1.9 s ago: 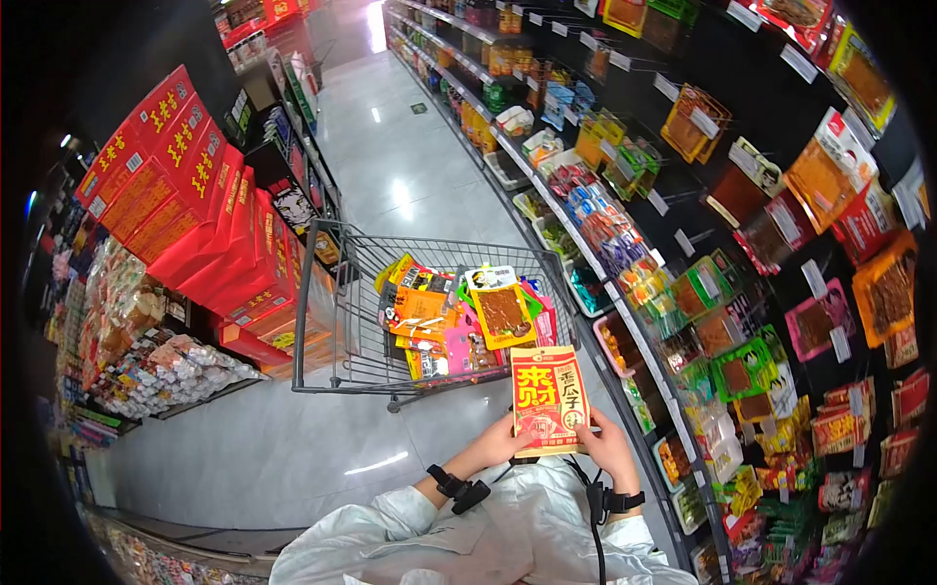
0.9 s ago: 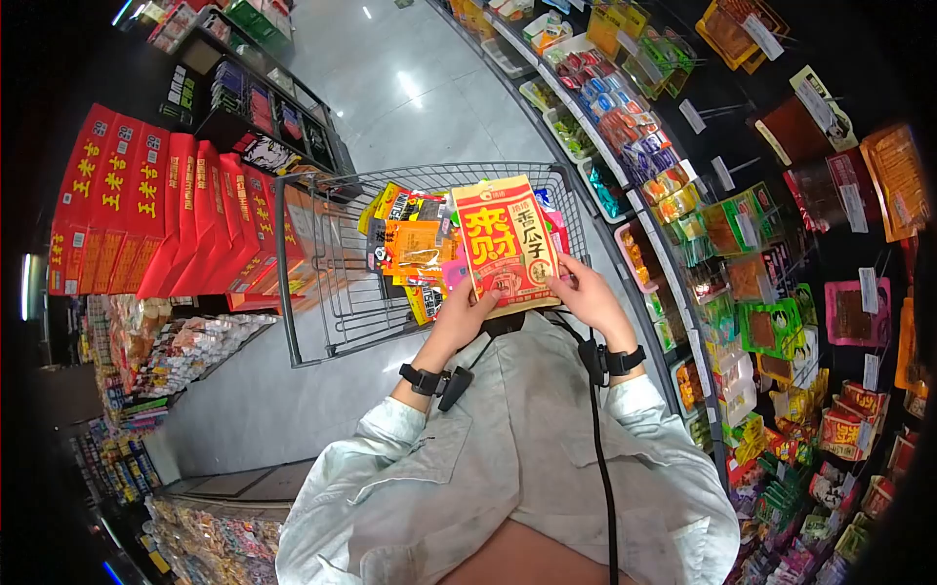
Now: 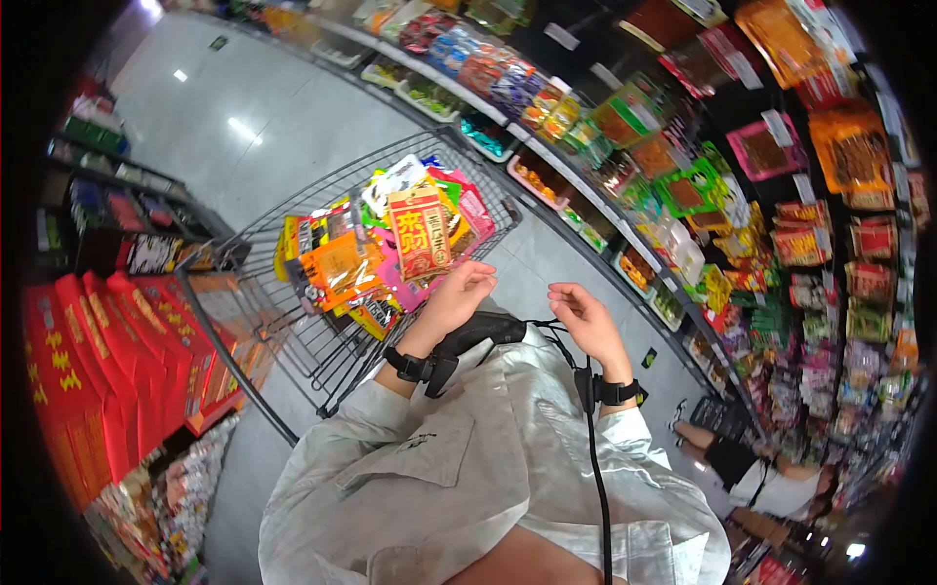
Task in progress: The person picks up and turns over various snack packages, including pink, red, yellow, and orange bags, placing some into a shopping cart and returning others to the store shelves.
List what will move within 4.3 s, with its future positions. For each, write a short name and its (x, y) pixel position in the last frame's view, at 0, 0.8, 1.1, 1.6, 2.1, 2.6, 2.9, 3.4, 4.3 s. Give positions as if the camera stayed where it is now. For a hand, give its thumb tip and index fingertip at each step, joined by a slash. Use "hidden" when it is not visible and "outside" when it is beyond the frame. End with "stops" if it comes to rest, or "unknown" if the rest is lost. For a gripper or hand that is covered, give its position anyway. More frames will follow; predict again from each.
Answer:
green snack packet: (685, 192) (685, 192) (685, 192) (685, 192) (685, 192) (677, 190) (669, 184) (674, 189) (664, 270)
left hand: (492, 280)/(492, 271) (621, 339)/(620, 332) (664, 361)/(662, 354) (693, 297)/(692, 295) (697, 224)/(697, 220) (687, 187)/(697, 175) (678, 178)/(687, 174) (686, 192)/(690, 192) (716, 241)/(714, 235)
right hand: (553, 305)/(551, 290) (657, 363)/(657, 352) (680, 378)/(679, 370) (705, 330)/(705, 323) (721, 253)/(720, 247) (710, 207)/(713, 196) (712, 206)/(710, 200) (730, 206)/(715, 212) (707, 265)/(717, 255)

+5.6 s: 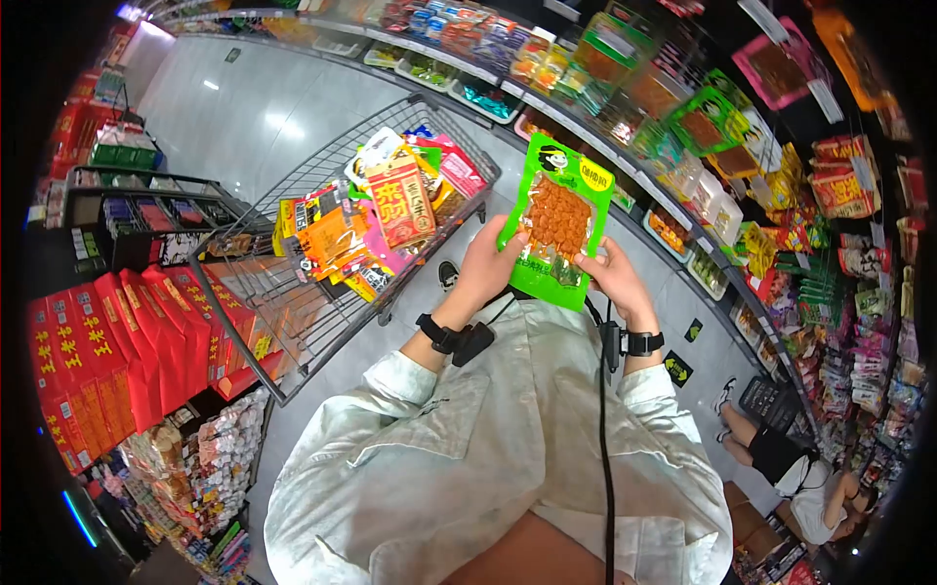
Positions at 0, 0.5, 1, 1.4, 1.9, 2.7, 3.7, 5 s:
green snack packet: (558, 221) (450, 178) (446, 187) stops
red and tan sunflower seed bag: (845, 190) (845, 190) (845, 190) (845, 190) (845, 190) (845, 190) (843, 191) (853, 231)
left hand: (525, 236)/(519, 226) (374, 210)/(357, 190) (440, 229)/(425, 196) (527, 252)/(516, 212) (656, 312)/(660, 304) (756, 271)/(756, 270) (822, 200)/(825, 171) (838, 237)/(840, 222)
right hand: (578, 256)/(582, 240) (460, 224)/(477, 191) (506, 284)/(513, 265) (582, 301)/(584, 283) (676, 327)/(675, 314) (740, 309)/(739, 302) (828, 225)/(840, 219) (845, 267)/(846, 262)

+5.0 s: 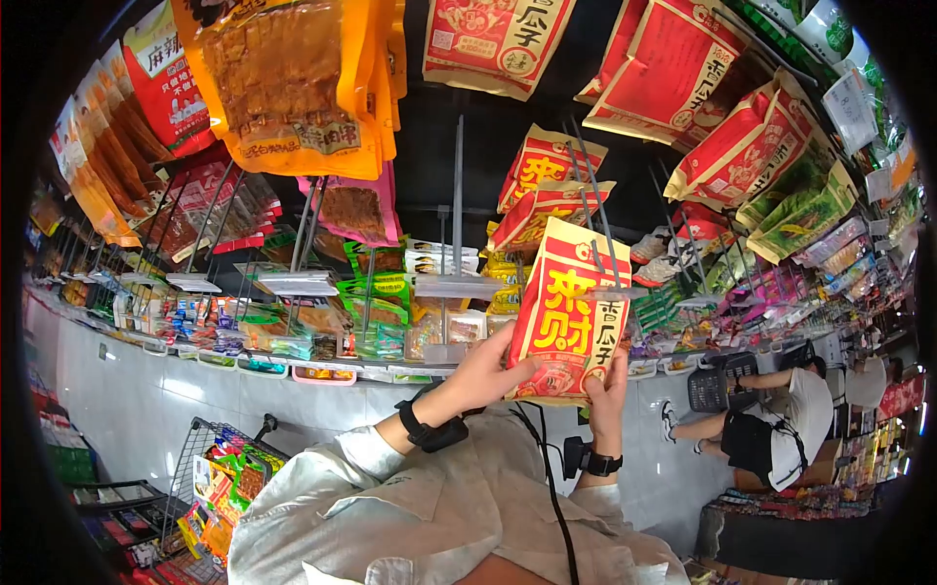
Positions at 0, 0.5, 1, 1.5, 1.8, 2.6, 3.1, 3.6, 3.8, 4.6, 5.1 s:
red and tan sunflower seed bag: (571, 314) (569, 368) (548, 393) (494, 466) (459, 481) (296, 500) (238, 492) (221, 480) (209, 496) (227, 494) (227, 494)
left hand: (534, 364)/(537, 327) (513, 411)/(521, 375) (507, 456)/(498, 414) (497, 533)/(486, 503) (470, 561)/(461, 532) (273, 578)/(261, 560) (211, 553)/(206, 542) (193, 554)/(186, 542) (188, 564)/(176, 562) (228, 566)/(227, 557) (281, 578)/(283, 571)
right hand: (587, 375)/(602, 346) (562, 431)/(588, 406) (541, 462)/(559, 441) (529, 519)/(531, 501) (497, 533)/(495, 511) (288, 575)/(282, 554) (217, 527)/(212, 511) (198, 526)/(192, 510) (184, 542)/(172, 525) (270, 584)/(268, 569) outside/(325, 569)

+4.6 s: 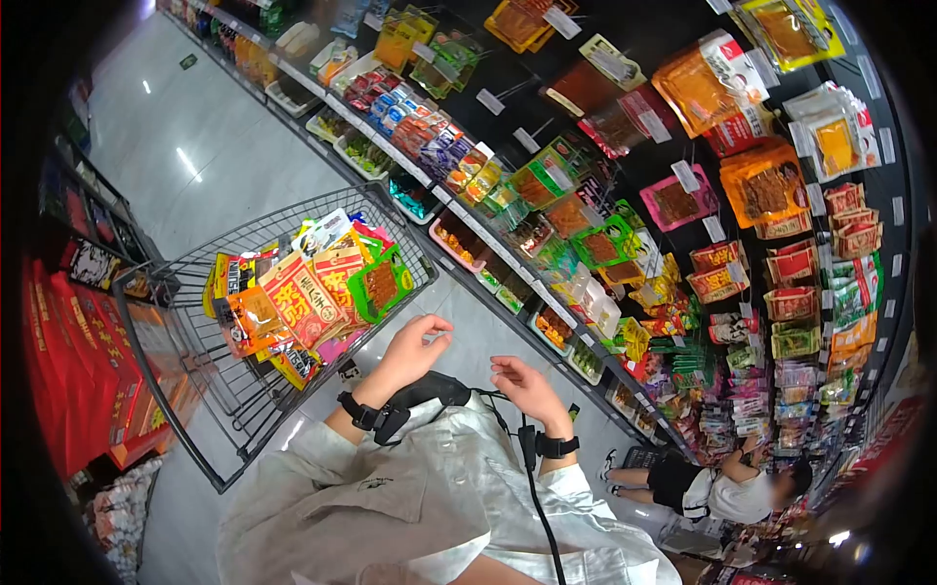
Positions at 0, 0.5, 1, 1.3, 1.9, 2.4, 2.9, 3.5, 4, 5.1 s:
orange and white spicy strip packet: (710, 82) (710, 82) (710, 82) (710, 82) (710, 82) (710, 82) (712, 87) (720, 93) (695, 108) (574, 278)
left hand: (448, 338)/(447, 327) (517, 374)/(515, 368) (571, 409)/(568, 402) (582, 405)/(581, 395) (569, 274)/(567, 264) (629, 123)/(627, 106) (669, 98)/(663, 80) (697, 102)/(693, 97) (661, 120)/(658, 116) (582, 325)/(576, 296)
right hand: (494, 379)/(493, 362) (544, 399)/(541, 383) (582, 416)/(579, 402) (584, 410)/(581, 398) (598, 292)/(596, 283) (670, 181)/(679, 169) (685, 153)/(700, 141) (697, 170)/(711, 153) (676, 187)/(684, 172) (627, 327)/(625, 322)

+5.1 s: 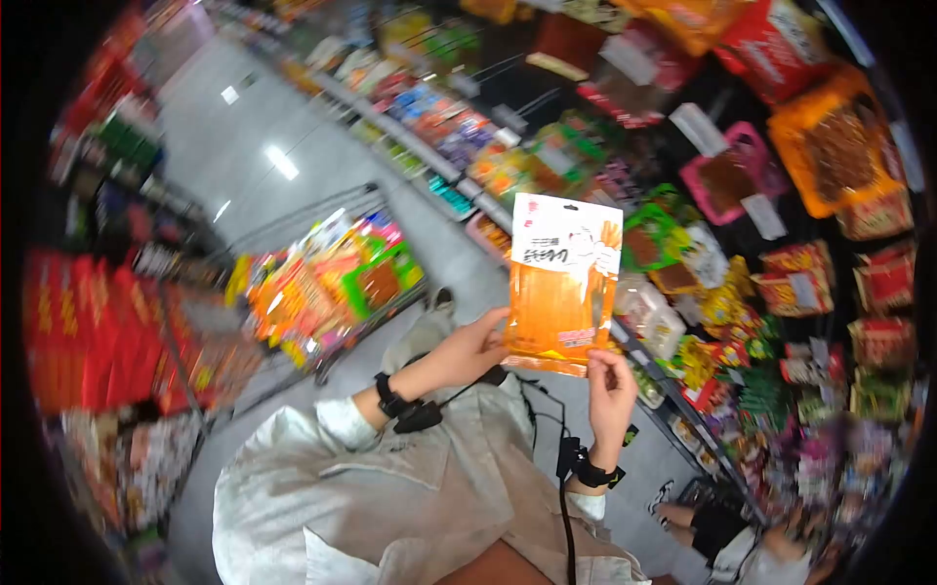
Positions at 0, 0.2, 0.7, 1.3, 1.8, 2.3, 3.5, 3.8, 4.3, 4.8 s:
orange and white spicy strip packet: (562, 285) (503, 307) (449, 280) (282, 278) stops
orange snack packet with cartoon girl: (837, 142) (837, 142) (837, 142) (837, 142) (837, 142) (837, 142) (837, 142) (837, 142) (844, 160) (856, 184)
left hand: (507, 352)/(513, 312) (462, 383)/(462, 345) (383, 369)/(381, 328) (280, 332)/(285, 304) (317, 351)/(328, 336) (454, 437)/(464, 423) (701, 275)/(703, 266) (783, 190)/(786, 158) (803, 157)/(799, 124) (835, 190)/(833, 164)
right hand: (592, 363)/(591, 355) (541, 375)/(541, 362) (441, 364)/(445, 343) (316, 344)/(323, 316) (353, 383)/(365, 358) (497, 437)/(507, 415) (757, 354)/(762, 350) (808, 274)/(825, 260) (832, 227)/(848, 219) (835, 254)/(853, 243)

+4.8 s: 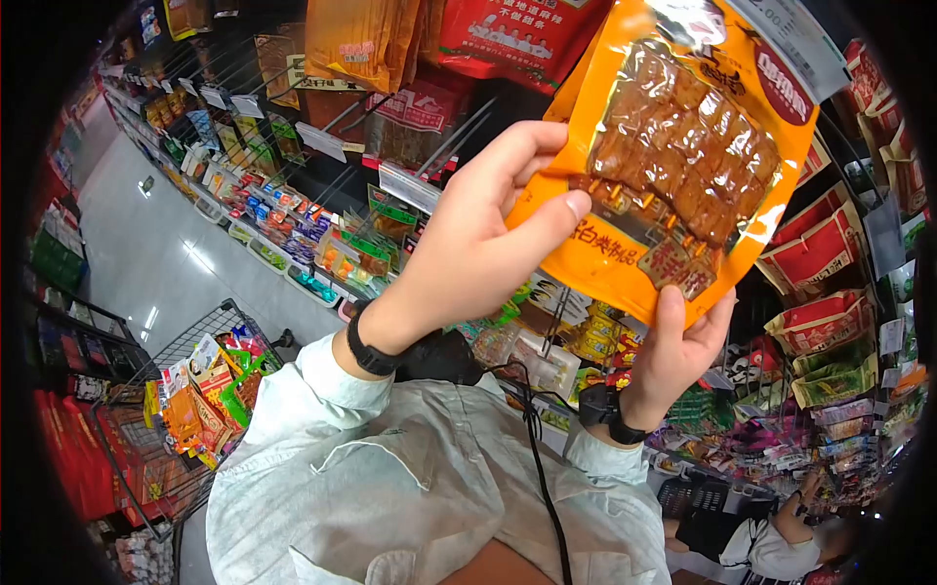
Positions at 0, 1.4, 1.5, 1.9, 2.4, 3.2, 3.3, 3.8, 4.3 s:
orange snack packet with cartoon girl: (681, 154) (522, 408) (508, 423) (425, 451) (344, 450) (228, 447) (214, 439) (189, 429) (189, 429)
left hand: (591, 202)/(591, 147) (444, 464)/(455, 437) (442, 489)/(449, 465) (382, 545)/(376, 522) (286, 559)/(276, 539) (181, 517)/(180, 510) (166, 503)/(165, 499) (156, 479)/(156, 477) (167, 505)/(169, 497)
right hand: (667, 288)/(711, 251) (520, 479)/(526, 468) (519, 493)/(523, 483) (445, 527)/(445, 514) (327, 533)/(330, 523) (165, 478)/(161, 461) (153, 462)/(147, 443) (143, 428)/(138, 417) (173, 496)/(173, 483)

